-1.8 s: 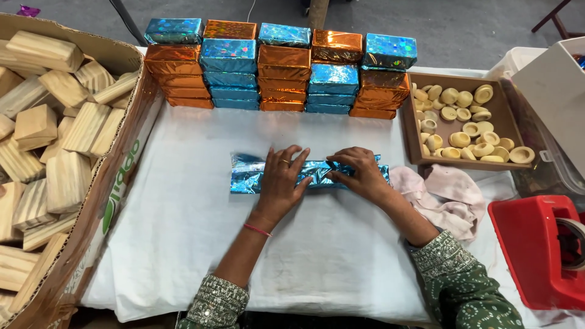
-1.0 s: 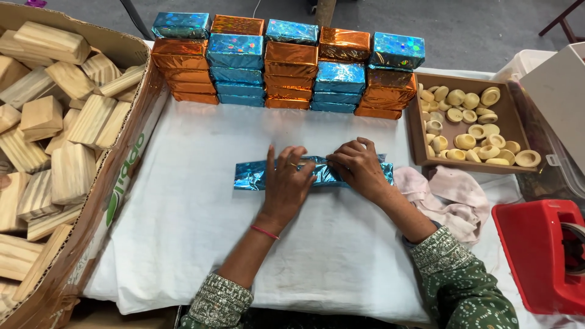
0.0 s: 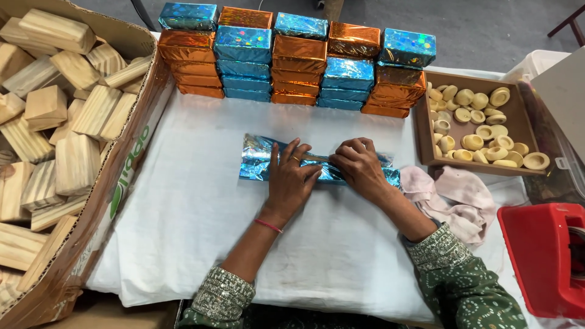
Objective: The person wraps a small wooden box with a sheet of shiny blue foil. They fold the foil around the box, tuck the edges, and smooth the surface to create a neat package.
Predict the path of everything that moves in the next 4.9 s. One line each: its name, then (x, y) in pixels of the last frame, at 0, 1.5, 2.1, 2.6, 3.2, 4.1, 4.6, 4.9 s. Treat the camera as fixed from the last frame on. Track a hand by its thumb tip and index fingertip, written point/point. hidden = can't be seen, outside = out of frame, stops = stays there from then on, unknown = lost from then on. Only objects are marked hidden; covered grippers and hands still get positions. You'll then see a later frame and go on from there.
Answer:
left hand: (320, 174)/(320, 172) (320, 164)/(320, 160) (319, 163)/(320, 160) (309, 158)/(312, 147) (315, 169)/(309, 160) (322, 179)/(319, 159) stops
right hand: (333, 166)/(330, 157) (347, 177)/(334, 164) (332, 178)/(327, 163) (332, 179)/(328, 164) (331, 179)/(328, 164) (332, 180)/(329, 164) (344, 182)/(342, 168) (348, 188)/(345, 168)

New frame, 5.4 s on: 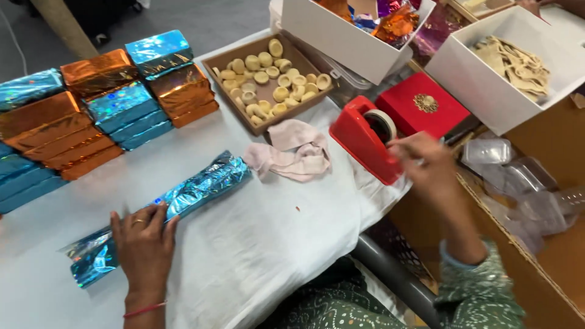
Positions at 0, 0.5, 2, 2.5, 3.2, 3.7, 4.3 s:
small piece of clear tape: hidden hidden (420, 167) (280, 180) (171, 196) (171, 195) hidden
right hand: (391, 150)/(388, 145) (415, 146)/(411, 149) (425, 165)/(424, 167) (287, 180)/(283, 178) (168, 194)/(175, 192) (170, 196)/(173, 184) (189, 176)/(190, 166)

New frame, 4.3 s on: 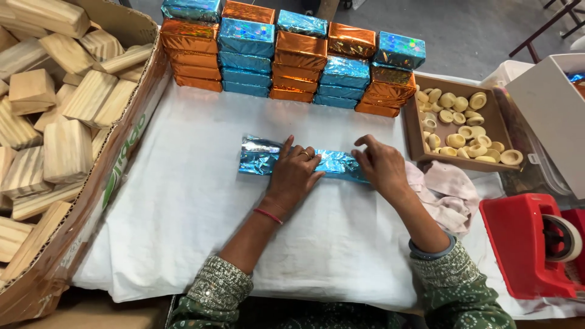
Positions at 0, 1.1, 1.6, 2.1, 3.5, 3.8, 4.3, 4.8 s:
left hand: (322, 175)/(320, 157) (323, 176)/(316, 154) (348, 171)/(349, 156) (349, 168)/(351, 155) (348, 171)/(346, 159) stops
right hand: (353, 152)/(358, 145) (359, 179)/(357, 168) (369, 174)/(367, 162) (362, 174)/(366, 168) (367, 169)/(370, 166) (375, 162)/(380, 147) (355, 172)/(355, 166) (388, 153)/(390, 143)

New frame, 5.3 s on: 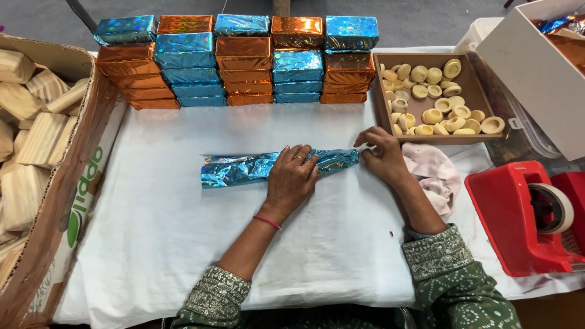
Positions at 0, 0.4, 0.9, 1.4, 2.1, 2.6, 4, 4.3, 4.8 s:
wooden block in shiny blue foil: (281, 166) (279, 166) (279, 165) (279, 166) (279, 164) (280, 165) (259, 165) stops
left hand: (317, 167)/(316, 156) (318, 167)/(316, 156) (317, 167)/(316, 155) (316, 167)/(316, 155) (316, 165)/(318, 151) (319, 173)/(310, 153) (305, 176)/(300, 155) (309, 179)/(299, 165) (306, 165)/(290, 153)
right hand: (366, 154)/(357, 146) (339, 167)/(334, 162) (330, 165)/(334, 163) (330, 164)/(338, 145) (335, 157)/(337, 149) (336, 156)/(339, 148) (307, 146)/(310, 142) (301, 145)/(303, 141) (291, 153)/(297, 150)

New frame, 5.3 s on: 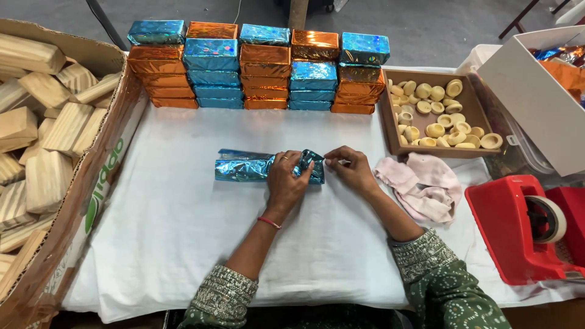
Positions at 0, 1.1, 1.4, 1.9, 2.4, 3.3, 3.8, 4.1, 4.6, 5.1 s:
left hand: (313, 163)/(306, 160) (319, 168)/(313, 166) (319, 168)/(314, 165) (316, 166)/(313, 162) (311, 161)/(306, 160) (309, 162)/(306, 162) (307, 163)/(305, 160) (308, 162)/(304, 159) (294, 161)/(296, 163) (305, 160)/(305, 142)
right hand: (328, 162)/(326, 159) (328, 165)/(325, 160) (327, 165)/(327, 161) (330, 163)/(321, 152) (330, 170)/(332, 167) (335, 169)/(334, 160) (325, 172)/(322, 153) (319, 170)/(311, 156) stops

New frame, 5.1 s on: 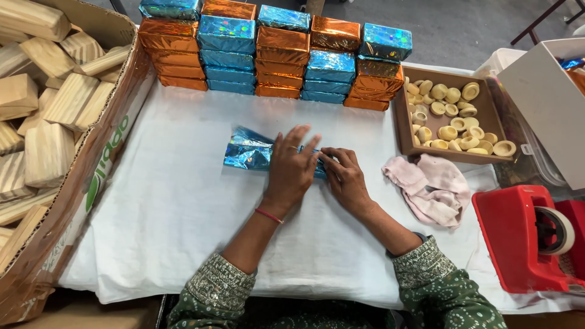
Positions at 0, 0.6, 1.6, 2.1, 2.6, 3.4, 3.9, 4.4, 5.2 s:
wooden block in shiny blue foil: (277, 156) (278, 158) (278, 156) (279, 156) (279, 155) (286, 156) stops
left hand: (317, 154)/(318, 135) (310, 163)/(310, 142) (309, 160)/(306, 140) (290, 152)/(289, 132) (303, 161)/(303, 158) (307, 161)/(308, 156) (304, 159)/(308, 155) (300, 162)/(305, 160) (279, 145)/(281, 132)
right hand: (325, 168)/(319, 153) (343, 157)/(337, 148) (321, 153)/(325, 151) (314, 164)/(308, 155) (315, 165)/(309, 157) (314, 173)/(311, 149) (314, 158)/(312, 150) (310, 158)/(310, 150) (309, 153)/(300, 133)

